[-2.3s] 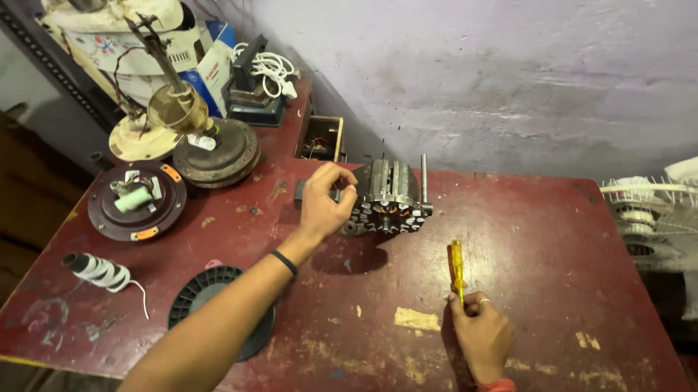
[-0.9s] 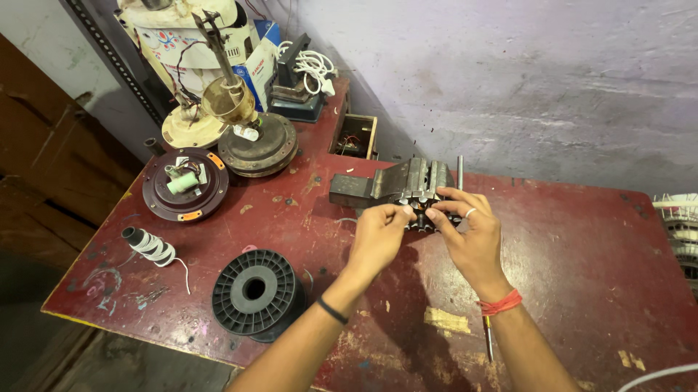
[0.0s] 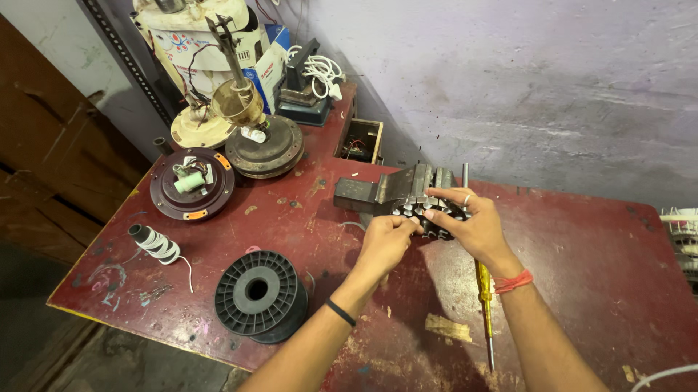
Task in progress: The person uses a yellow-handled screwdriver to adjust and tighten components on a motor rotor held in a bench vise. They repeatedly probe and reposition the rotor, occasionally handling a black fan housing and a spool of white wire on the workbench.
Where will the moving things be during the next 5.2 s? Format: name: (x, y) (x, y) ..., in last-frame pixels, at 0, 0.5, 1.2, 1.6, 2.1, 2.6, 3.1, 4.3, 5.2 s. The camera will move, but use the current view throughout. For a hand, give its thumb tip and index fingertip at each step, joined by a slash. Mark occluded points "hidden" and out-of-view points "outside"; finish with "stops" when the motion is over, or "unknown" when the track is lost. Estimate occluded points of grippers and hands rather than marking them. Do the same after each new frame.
yellow-handled screwdriver: (484, 299) (484, 299) (484, 299) (484, 299) (486, 304) (530, 262) (489, 277) (465, 275) (532, 303)
left hand: (415, 220)/(422, 234) (403, 231)/(414, 231) (412, 264)/(422, 260) (419, 235)/(411, 222) (432, 229)/(428, 222) (423, 229)/(415, 227) (424, 222)/(419, 225) (418, 233)/(421, 230) (373, 363)/(385, 359)
right hand: (429, 215)/(428, 193) (429, 216)/(428, 198) (435, 217)/(434, 200) (431, 224)/(434, 202) (485, 312)/(496, 302) (512, 281)/(508, 277) (462, 254)/(467, 247) (448, 257)/(449, 247) (517, 300)/(530, 297)

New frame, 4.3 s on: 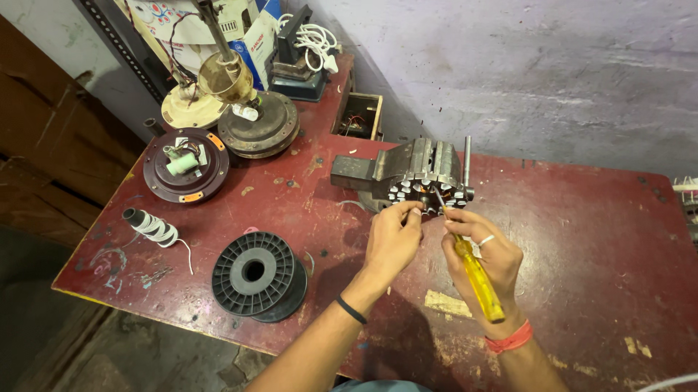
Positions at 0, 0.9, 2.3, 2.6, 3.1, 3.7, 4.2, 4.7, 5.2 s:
yellow-handled screwdriver: (465, 252) (536, 277) (478, 297) stops
left hand: (417, 209)/(421, 205) (370, 341)/(382, 335) (408, 187)/(413, 192) (509, 293)/(457, 270) (464, 243)/(440, 230) (431, 154)/(437, 171) (430, 154)/(423, 158) (417, 173)/(416, 171) (422, 206)/(416, 182)
right hand: (447, 233)/(448, 222) (519, 275)/(533, 271) (431, 202)/(437, 196) (428, 205)/(436, 203) (433, 219)/(429, 207) (426, 206)/(431, 198) (429, 205)/(432, 200) stops

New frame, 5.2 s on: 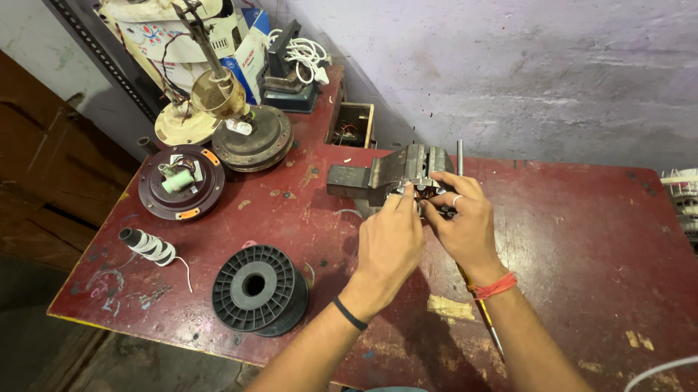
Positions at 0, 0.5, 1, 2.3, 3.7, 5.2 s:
black plastic wire spool: (258, 290) (258, 290) (258, 290) (258, 290) (354, 217) (274, 251)
left hand: (415, 208)/(408, 185) (412, 201)/(407, 205) (410, 205)/(408, 204) (308, 283)/(308, 261) (300, 213)/(325, 205) (287, 260)/(246, 219)
right hand: (426, 205)/(429, 200) (428, 196)/(442, 194) (421, 200)/(423, 182) (398, 311)/(398, 300) (387, 280)/(369, 270) (439, 273)/(450, 256)

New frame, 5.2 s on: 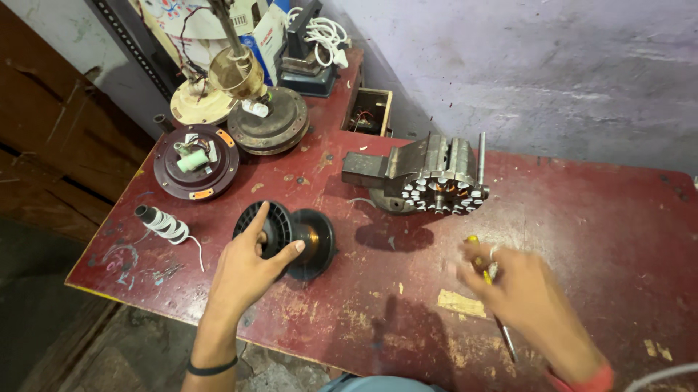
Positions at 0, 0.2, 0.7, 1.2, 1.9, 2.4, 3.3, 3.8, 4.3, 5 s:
black plastic wire spool: (288, 240) (282, 269) (304, 294) (299, 290) stops
left hand: (301, 249)/(260, 205) (307, 260)/(261, 225) (335, 293)/(306, 251) (442, 199)/(428, 220) (444, 219)/(433, 225) (429, 183)/(429, 172) (435, 180)/(430, 175) (431, 177)/(428, 174) (430, 181)/(428, 178) (431, 171)/(421, 182)
right hand: (457, 270)/(469, 254) (435, 221)/(451, 212) (435, 219)/(435, 217) (404, 330)/(406, 322) (436, 205)/(431, 186) (446, 195)/(443, 187) (447, 189)/(442, 184) (450, 184)/(446, 179) (452, 184)/(445, 180) (446, 196)/(445, 179)

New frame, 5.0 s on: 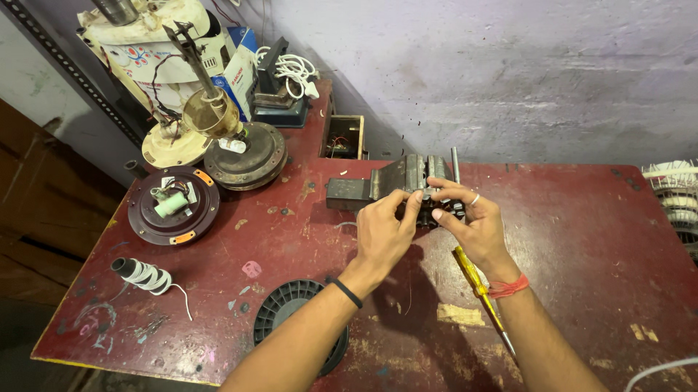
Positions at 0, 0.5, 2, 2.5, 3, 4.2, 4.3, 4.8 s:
left hand: (421, 193)/(412, 203) (417, 199)/(411, 213) (427, 227)/(421, 236) (429, 228)/(418, 243) (425, 227)/(426, 237) (420, 239)/(426, 240) (411, 218)/(409, 219) (420, 208)/(416, 183)
right hand: (436, 214)/(433, 198) (431, 212)/(428, 179) (435, 211)/(424, 188) (435, 214)/(428, 196) (433, 215)/(427, 196) (422, 205)/(421, 183) (424, 206)/(424, 185) (458, 190)/(463, 175)

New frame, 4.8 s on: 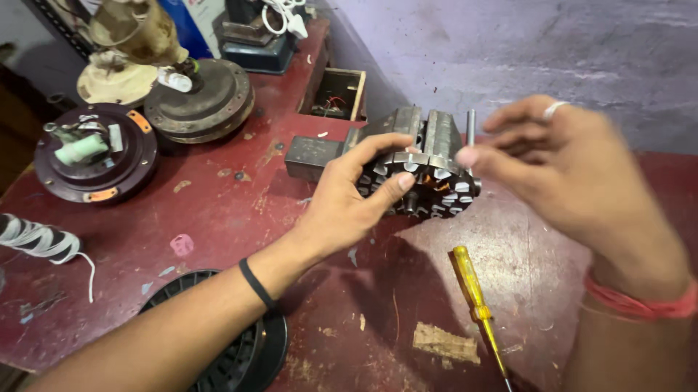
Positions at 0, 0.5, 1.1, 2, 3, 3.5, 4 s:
yellow-handled screwdriver: (482, 316) (482, 316) (489, 308) (513, 189) (531, 175) (530, 196) (536, 191)
right hand: (476, 159)/(488, 137) (456, 268)/(478, 246) (464, 261)/(470, 251) (503, 198)/(533, 203) (541, 160)/(543, 152) (524, 193)/(524, 177) (554, 187)/(546, 168)

